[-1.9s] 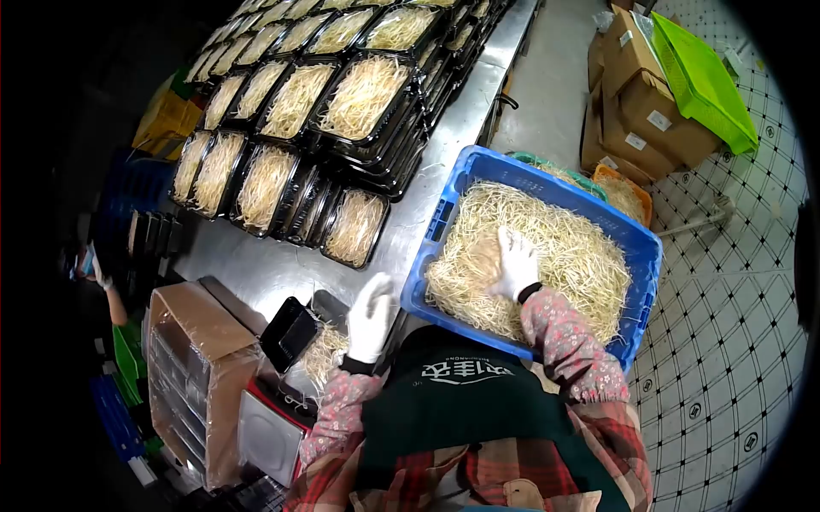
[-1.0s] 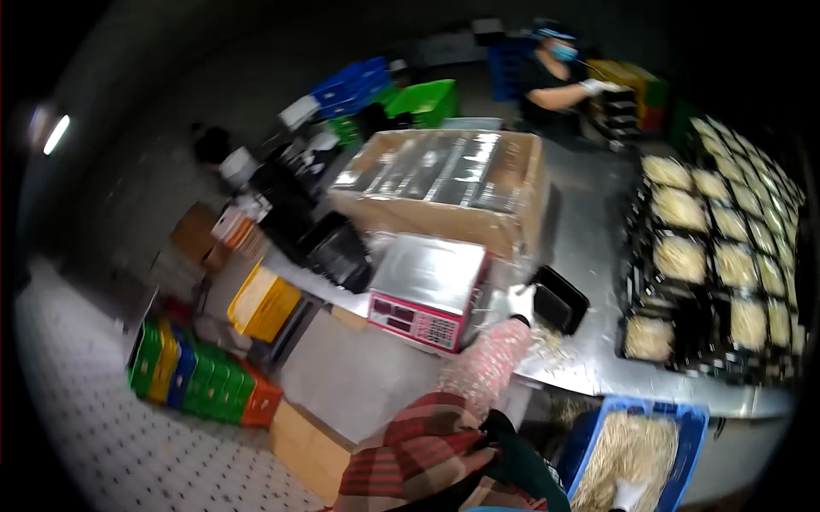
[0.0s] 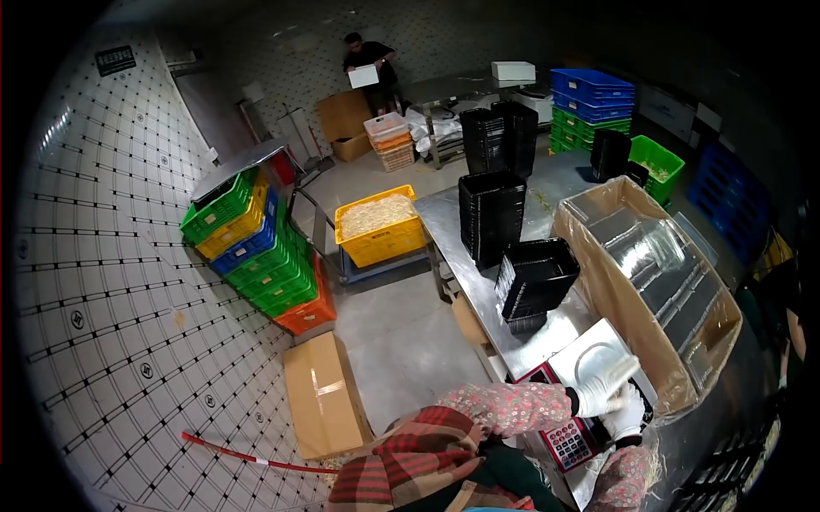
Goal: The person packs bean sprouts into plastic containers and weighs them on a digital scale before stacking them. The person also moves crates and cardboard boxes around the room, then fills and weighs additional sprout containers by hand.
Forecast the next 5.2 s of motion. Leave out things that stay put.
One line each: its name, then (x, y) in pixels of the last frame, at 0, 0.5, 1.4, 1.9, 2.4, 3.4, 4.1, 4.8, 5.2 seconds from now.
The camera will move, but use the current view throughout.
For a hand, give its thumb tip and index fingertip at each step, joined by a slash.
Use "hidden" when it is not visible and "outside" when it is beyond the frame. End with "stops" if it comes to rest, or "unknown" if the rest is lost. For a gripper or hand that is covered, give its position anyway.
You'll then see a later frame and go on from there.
handful of bean sprouts: outside (625, 413) (631, 403) (632, 404) (625, 407) (619, 402) stops
small loose pile of bean sprouts: (625, 482) (625, 482) (625, 482) (625, 482) (625, 482) (646, 476) stops
left hand: (620, 402)/(632, 369) (617, 404)/(637, 386) (605, 340)/(620, 323) (622, 380)/(635, 357) (629, 402)/(636, 393) (633, 466)/(641, 460) (623, 480)/(653, 458) (617, 473)/(631, 464) (594, 498)/(602, 492)
right hand: (606, 404)/(623, 383) (626, 438)/(648, 404) (660, 458)/(663, 456) (651, 407)/(654, 395) (634, 407)/(639, 399) (648, 487)/(653, 479) (625, 498)/(654, 482) (634, 488)/(649, 474) (641, 477)/(645, 476)

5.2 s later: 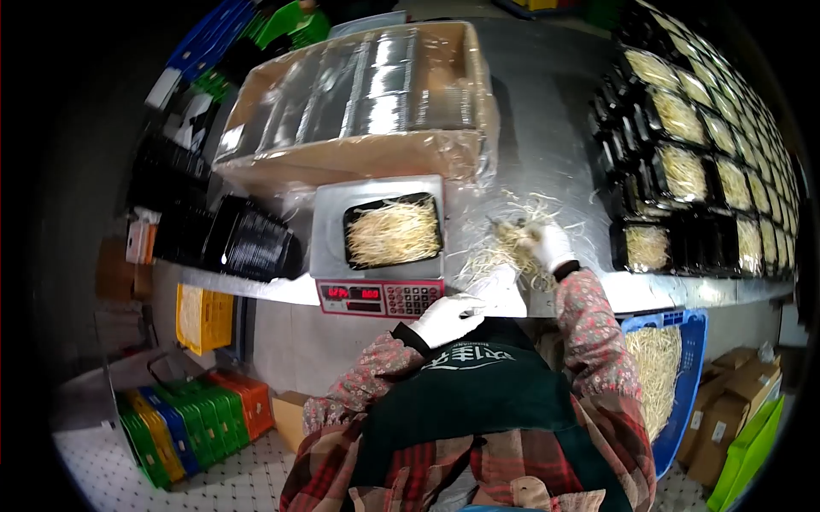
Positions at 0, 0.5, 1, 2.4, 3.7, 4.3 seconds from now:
small loose pile of bean sprouts: (509, 250) (445, 288) stops
left hand: (481, 321)/(486, 306) (338, 301)/(339, 284) (377, 239)/(373, 214) (407, 234)/(402, 217) (343, 216)/(343, 207) (361, 217)/(357, 218)
right hand: (523, 241)/(528, 234) (480, 204)/(476, 191) (413, 220)/(414, 211) (453, 82)/(454, 83) (406, 197)/(415, 187) (435, 188)/(444, 190)

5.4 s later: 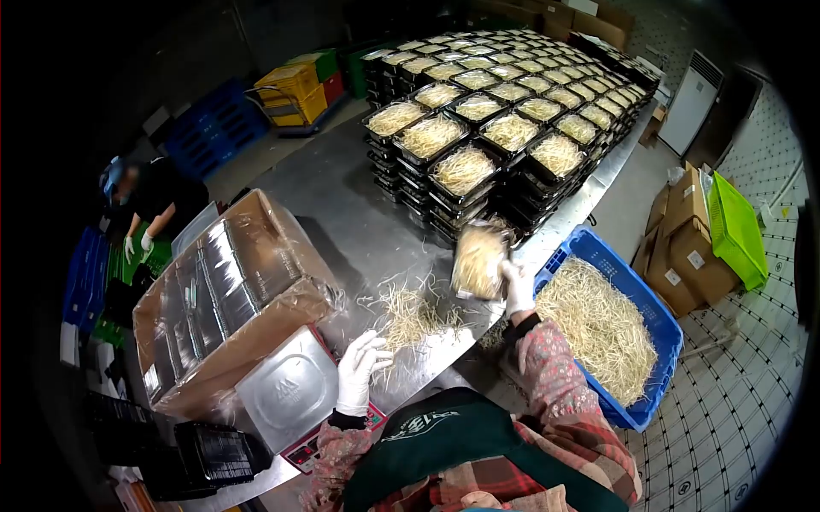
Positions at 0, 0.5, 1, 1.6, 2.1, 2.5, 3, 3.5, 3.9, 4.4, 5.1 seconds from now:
black plastic tray: (482, 261) (477, 236) hidden hidden hidden hidden hidden hidden hidden hidden hidden
handful of bean sprouts: (480, 262) (477, 236) hidden hidden hidden hidden hidden hidden hidden hidden hidden
left hand: (370, 351)/(369, 333) (352, 390)/(348, 377) outside outside outside unknown
right hand: (500, 264)/(506, 259) (447, 267)/(448, 272) outside outside outside outside outside outside outside outside outside

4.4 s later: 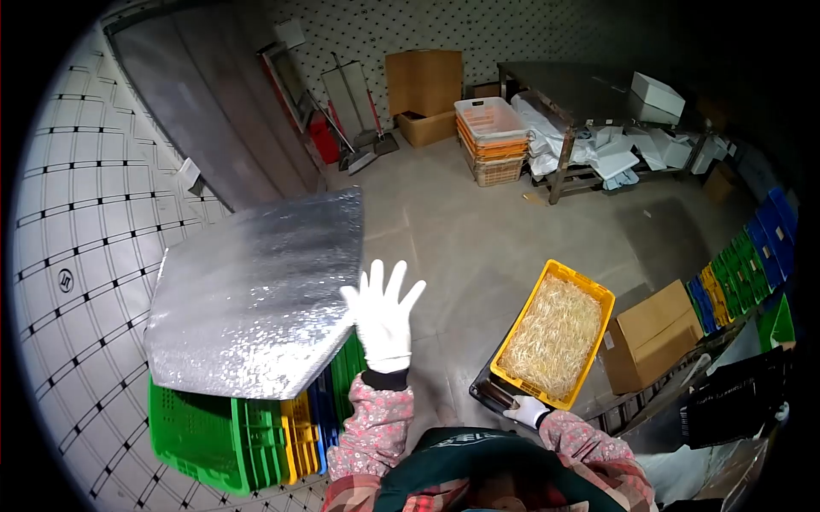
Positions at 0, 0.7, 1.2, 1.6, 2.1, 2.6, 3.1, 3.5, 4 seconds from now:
platform trolley with black handle: (532, 358) (516, 313) (498, 237) hidden hidden hidden hidden hidden hidden
yellow crate of bean sprouts: (553, 335) (557, 324) (562, 273) stops
stack of white and orange baskets: (492, 136) (492, 136) (492, 136) (492, 136) (492, 136) (492, 137) (504, 155) (516, 147) (516, 147)
left hand: (344, 296)/(363, 266) (274, 391)/(259, 386) (342, 317)/(342, 322) (350, 260)/(353, 269) (358, 183)/(357, 195) (405, 143)/(401, 153) (404, 139)/(403, 146) (390, 122)/(383, 131) (387, 63)/(377, 64)
right hand: (505, 413)/(514, 409) (502, 361)/(501, 354) (477, 232)/(478, 232) (433, 174)/(435, 171) (488, 137)/(496, 124) (505, 143)/(506, 144) (512, 149)/(514, 151) (478, 113)/(484, 116) (457, 65)/(463, 65)

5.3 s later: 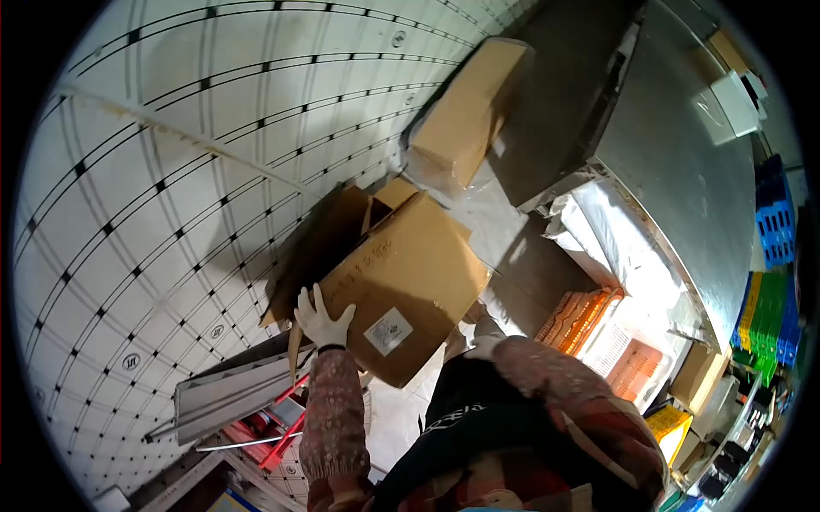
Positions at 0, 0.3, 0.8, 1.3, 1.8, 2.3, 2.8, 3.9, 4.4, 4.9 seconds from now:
cardboard box with white label: (391, 284) (393, 264) (387, 254) (405, 265) (410, 249) (392, 268) (385, 298) (383, 376) (383, 376) (382, 342)
cardboard box with clear plastic liner: (466, 115) (466, 115) (466, 115) (466, 115) (518, 121) (509, 146) (493, 145) (227, 351) (224, 346) (224, 341)
left hand: (350, 306)/(314, 284) (350, 294)/(322, 273) (406, 309)/(366, 290) (390, 263)/(360, 259) (390, 239)/(376, 231) (400, 324)/(363, 305) (409, 364)/(375, 356) (254, 417)/(251, 424) (264, 425)/(254, 422) (389, 392)/(359, 372)
right hand: (466, 356)/(463, 347) (521, 314)/(521, 312) (481, 168)/(502, 171) (469, 149)/(488, 150) (507, 130)/(531, 129) (538, 177)/(541, 178) (581, 152)/(577, 149) (237, 334)/(233, 303) (256, 284)/(255, 263) (523, 347)/(525, 337)

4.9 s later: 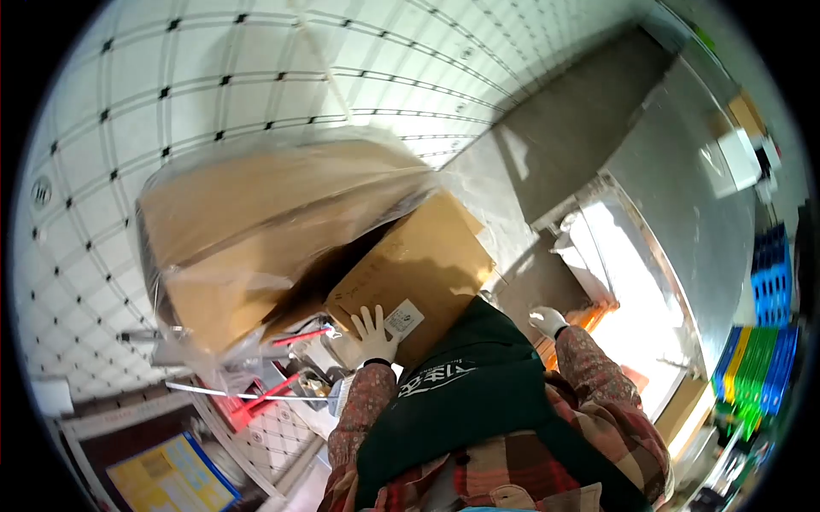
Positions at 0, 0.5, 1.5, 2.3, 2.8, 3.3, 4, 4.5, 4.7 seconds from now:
stack of white and orange baskets: (596, 346) (596, 346) (617, 394) (632, 408) (633, 399) stops
cardboard box with white label: (410, 275) (431, 279) hidden (410, 301) (410, 301) (410, 301) (410, 301) (410, 301) hidden
left hand: (399, 335)/(377, 307) (415, 336)/(395, 312) (591, 435)/(588, 429) (619, 461)/(615, 460) (588, 497)/(581, 496) (571, 503)/(567, 499) (601, 482)/(597, 480) (636, 452)/(632, 445) (646, 462)/(641, 458)
right hand: (529, 317)/(531, 311) (558, 398)/(556, 397) (571, 508)/(570, 505) outside outside (620, 508)/(619, 508) outside (611, 506)/(611, 504) outside

